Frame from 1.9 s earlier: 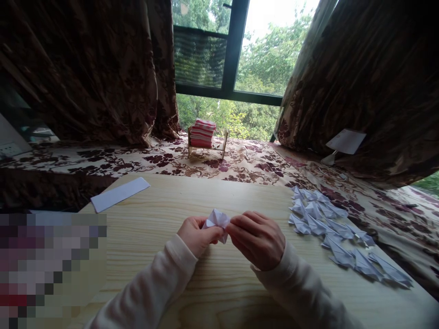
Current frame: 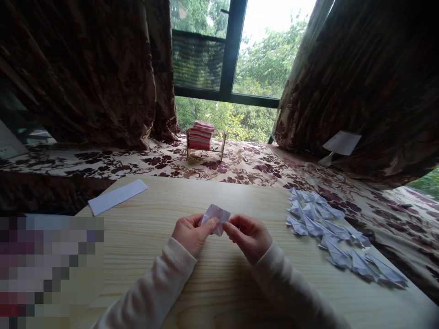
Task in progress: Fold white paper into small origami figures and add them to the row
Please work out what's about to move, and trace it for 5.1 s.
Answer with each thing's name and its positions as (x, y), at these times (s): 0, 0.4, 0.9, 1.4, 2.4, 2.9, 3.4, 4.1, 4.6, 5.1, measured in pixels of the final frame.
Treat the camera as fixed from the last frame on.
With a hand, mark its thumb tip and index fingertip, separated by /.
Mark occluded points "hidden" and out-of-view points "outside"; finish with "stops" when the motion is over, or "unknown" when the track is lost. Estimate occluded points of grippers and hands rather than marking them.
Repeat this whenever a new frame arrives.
white folded origami paper: (216, 218) (218, 225) (218, 227) (221, 230) (223, 233) (227, 226) (220, 219) (219, 227) (217, 229) (217, 231)
left hand: (222, 218)/(221, 223) (225, 226)/(226, 228) (226, 227)/(227, 231) (225, 228)/(226, 236) (230, 232)/(229, 246) (234, 234)/(234, 233) (225, 219)/(225, 222) (225, 223)/(228, 222) (224, 231)/(227, 230) (223, 234)/(226, 233)
right hand: (227, 224)/(228, 227) (232, 229)/(222, 221) (232, 229)/(223, 226) (231, 226)/(228, 229) (228, 227)/(231, 236) (235, 217)/(235, 226) (227, 223)/(229, 233) (233, 226)/(231, 228) (231, 230)/(225, 233) (226, 229)/(225, 236)

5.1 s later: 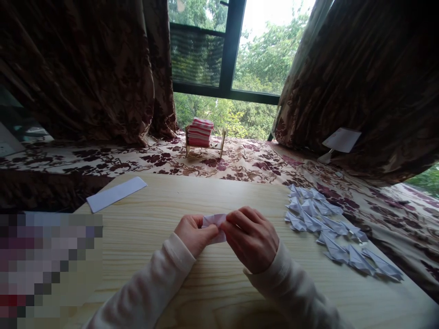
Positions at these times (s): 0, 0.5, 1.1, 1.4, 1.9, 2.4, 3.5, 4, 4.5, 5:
white folded origami paper: (215, 227) (214, 225) (215, 224) (216, 224) (212, 217) (213, 219) (216, 222) (215, 223) (216, 226) (218, 227)
left hand: (221, 230)/(224, 229) (219, 226)/(222, 227) (220, 220)/(220, 229) (221, 224)/(223, 233) (220, 213)/(219, 215) (222, 216)/(221, 219) (217, 210)/(223, 218) (223, 217)/(224, 220) (223, 219)/(225, 225) (226, 221)/(225, 228)
right hand: (224, 225)/(222, 232) (227, 225)/(223, 230) (227, 220)/(224, 222) (225, 225)/(226, 228) (224, 217)/(224, 228) (230, 228)/(219, 218) (230, 226)/(220, 216) (231, 225)/(220, 216) (230, 224)/(222, 220) (231, 225)/(224, 226)

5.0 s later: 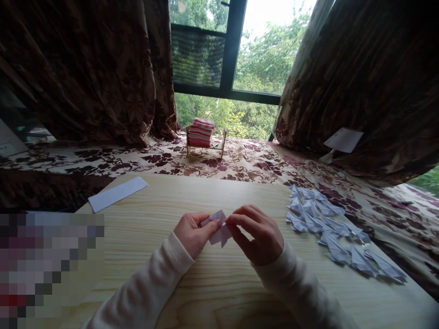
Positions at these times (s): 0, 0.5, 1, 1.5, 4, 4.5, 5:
white folded origami paper: (219, 228) (220, 230) (221, 230) (221, 230) hidden hidden outside
left hand: (227, 221)/(226, 228) (227, 224)/(222, 234) (226, 226)/(223, 237) (231, 232)/(226, 241) unknown
right hand: (232, 225)/(225, 226) (230, 227)/(227, 230) (231, 224)/(230, 230) (230, 225)/(230, 231) (115, 207)/(94, 214) (77, 241)/(60, 247) (82, 239)/(64, 246)

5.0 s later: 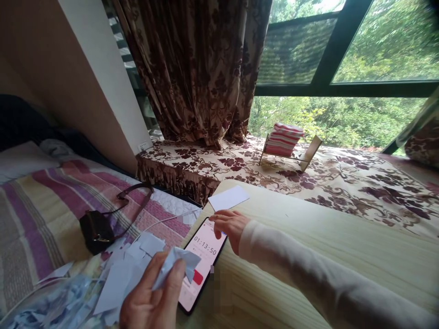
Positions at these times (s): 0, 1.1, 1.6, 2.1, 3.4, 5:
white folded origami paper: (177, 266) hidden hidden (143, 294) outside (176, 277)
right hand: (228, 238)/(218, 240) (232, 262)/(229, 267) (181, 311)/(192, 317) outside outside (239, 256)/(219, 237)

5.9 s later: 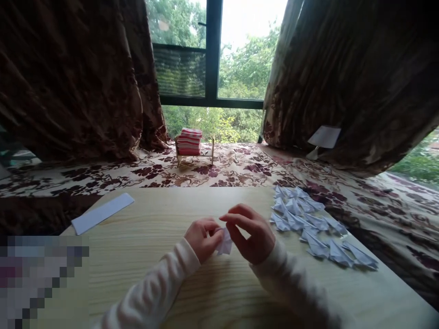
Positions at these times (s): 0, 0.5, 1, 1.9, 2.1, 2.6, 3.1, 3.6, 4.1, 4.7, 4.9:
white folded origami paper: (223, 240) (215, 236) (218, 237) (218, 228) (218, 228) (217, 235) (219, 242) (218, 233) (218, 219) (211, 215) (211, 215)
left hand: (225, 231)/(226, 241) (217, 227)/(216, 241) (224, 239)/(225, 243) (222, 239)/(225, 231) (218, 233)/(221, 233) (216, 227)/(217, 231) (221, 234)/(221, 238) (219, 228)/(218, 231) (211, 215)/(214, 226) (211, 219)/(208, 226) (212, 220)/(210, 228)
right hand: (230, 225)/(219, 221) (221, 224)/(217, 225) (220, 225)/(222, 231) (224, 223)/(226, 232) (224, 223)/(227, 233) (220, 225)/(222, 234) (219, 227)/(221, 232) (220, 220)/(218, 226) (230, 222)/(220, 220) (217, 230)/(213, 234) (218, 231)/(213, 233)

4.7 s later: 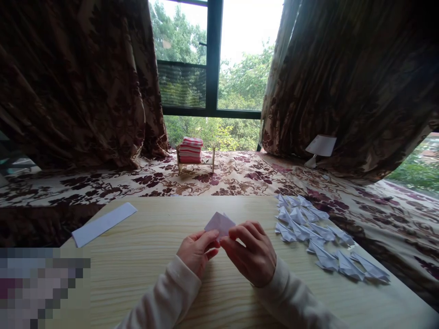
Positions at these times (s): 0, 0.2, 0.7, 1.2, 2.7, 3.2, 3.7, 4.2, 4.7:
white folded origami paper: (219, 226) (219, 226) (219, 227) (216, 223) (220, 231) (224, 243) (225, 244) (225, 236) (220, 229)
left hand: (220, 229)/(216, 237) (221, 230)/(218, 239) (224, 234)/(225, 243) (222, 232)/(223, 238) (224, 238)/(223, 243) (225, 237)/(225, 232) (226, 245)/(230, 242) (225, 239)/(230, 235) (221, 234)/(219, 229)
right hand: (226, 242)/(223, 245) (227, 242)/(222, 244) (228, 237)/(225, 240) (234, 228)/(231, 234) (235, 227)/(232, 223) (232, 236)/(228, 231) (234, 240)/(224, 231) (234, 234)/(231, 224) (230, 229)/(232, 240)

